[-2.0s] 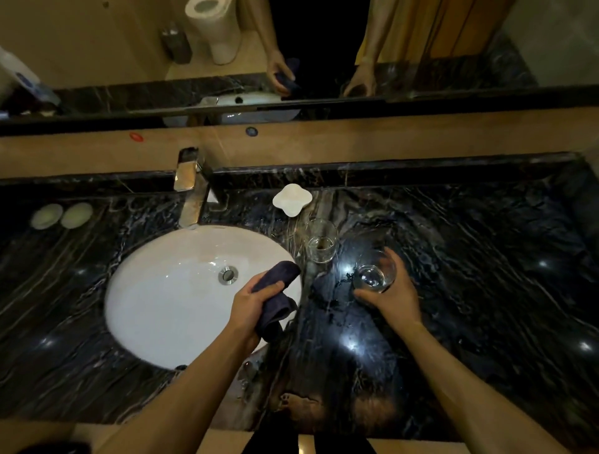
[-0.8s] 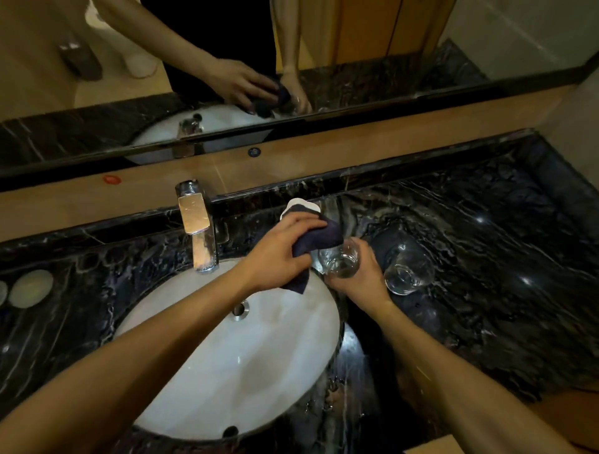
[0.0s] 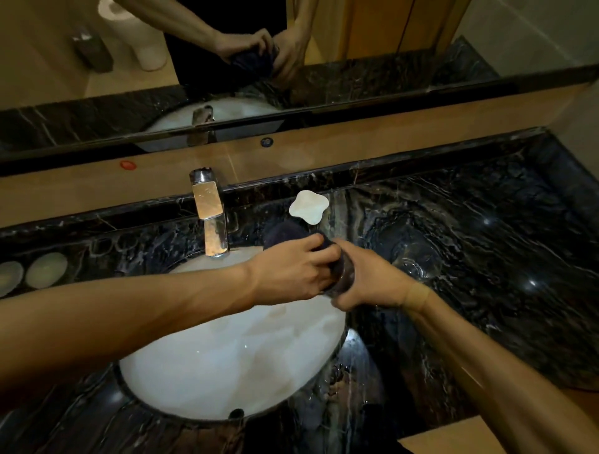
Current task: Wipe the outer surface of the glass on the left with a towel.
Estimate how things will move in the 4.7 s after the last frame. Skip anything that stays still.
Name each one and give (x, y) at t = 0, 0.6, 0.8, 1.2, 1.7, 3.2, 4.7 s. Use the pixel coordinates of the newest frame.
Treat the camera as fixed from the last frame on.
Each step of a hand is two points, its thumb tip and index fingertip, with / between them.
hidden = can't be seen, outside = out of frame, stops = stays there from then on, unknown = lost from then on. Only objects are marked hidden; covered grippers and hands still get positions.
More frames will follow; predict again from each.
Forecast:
dark navy towel: (298, 240) (330, 245) (341, 247) (338, 235) (347, 256) (350, 258) (341, 245)
clear drinking glass: (338, 271) (337, 251) (346, 252) (344, 244) (355, 265) (359, 265) (349, 258)
left hand: (311, 273)/(311, 275) (342, 278)/(341, 269) (339, 276)/(334, 269) (319, 249)/(332, 249) (329, 259)/(324, 261) (328, 261)/(323, 267) (323, 260)/(342, 265)
right hand: (334, 301)/(319, 258) (328, 263)/(342, 225) (325, 282)/(336, 221) (329, 271)/(332, 222) (352, 305)/(320, 247) (356, 302)/(324, 244) (340, 284)/(332, 231)

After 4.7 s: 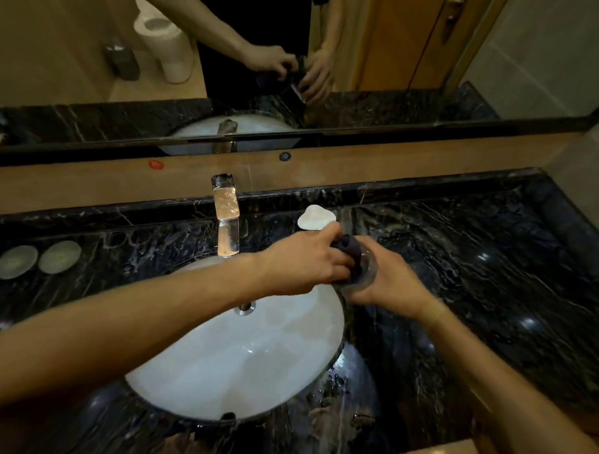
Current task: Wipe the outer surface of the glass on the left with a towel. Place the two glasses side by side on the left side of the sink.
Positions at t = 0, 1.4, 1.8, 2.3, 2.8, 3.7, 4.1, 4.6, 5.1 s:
dark navy towel: (348, 255) (288, 285) (290, 231) (290, 229) (285, 235) stops
clear drinking glass: (418, 279) (418, 279) (418, 279) (418, 279) (418, 279) (404, 307) (366, 353) (221, 451) (28, 415)
clear drinking glass: (356, 267) (367, 258) (365, 261) (365, 262) (365, 262) (341, 286) (268, 358) outside outside
left hand: (330, 267)/(347, 273) (297, 274)/(297, 262) (291, 223)/(275, 211) (296, 240)/(280, 216) (367, 286)/(351, 240) (351, 312)/(338, 271) (292, 380)/(263, 331) outside outside
right hand: (344, 291)/(341, 241) (342, 270)/(371, 246) (345, 281)/(373, 254) (362, 295)/(374, 278) (397, 305)/(441, 279) (381, 325)/(405, 293) (350, 383)/(361, 326) outside/(223, 400) (39, 447)/(54, 373)

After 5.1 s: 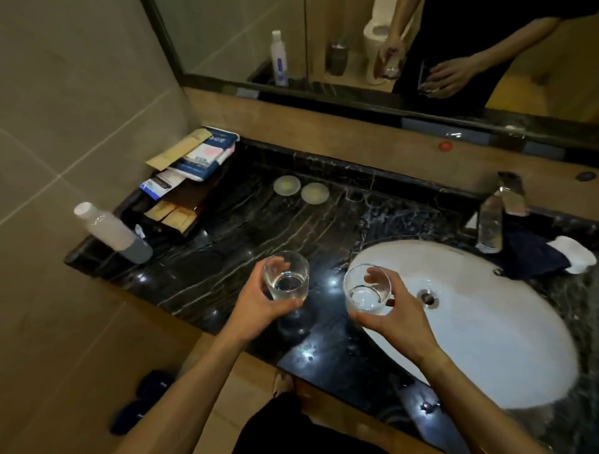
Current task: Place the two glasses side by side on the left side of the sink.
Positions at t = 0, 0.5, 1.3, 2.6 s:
clear drinking glass: (367, 290) (318, 235) (317, 179) (314, 178)
clear drinking glass: (286, 278) (263, 222) (281, 167) (285, 175)
left hand: (306, 303)/(285, 260) (272, 244)/(264, 209) (288, 182)/(279, 158) (291, 190)/(284, 165)
right hand: (353, 316)/(370, 271) (299, 251)/(324, 221) (302, 190)/(322, 169) (299, 188)/(320, 168)

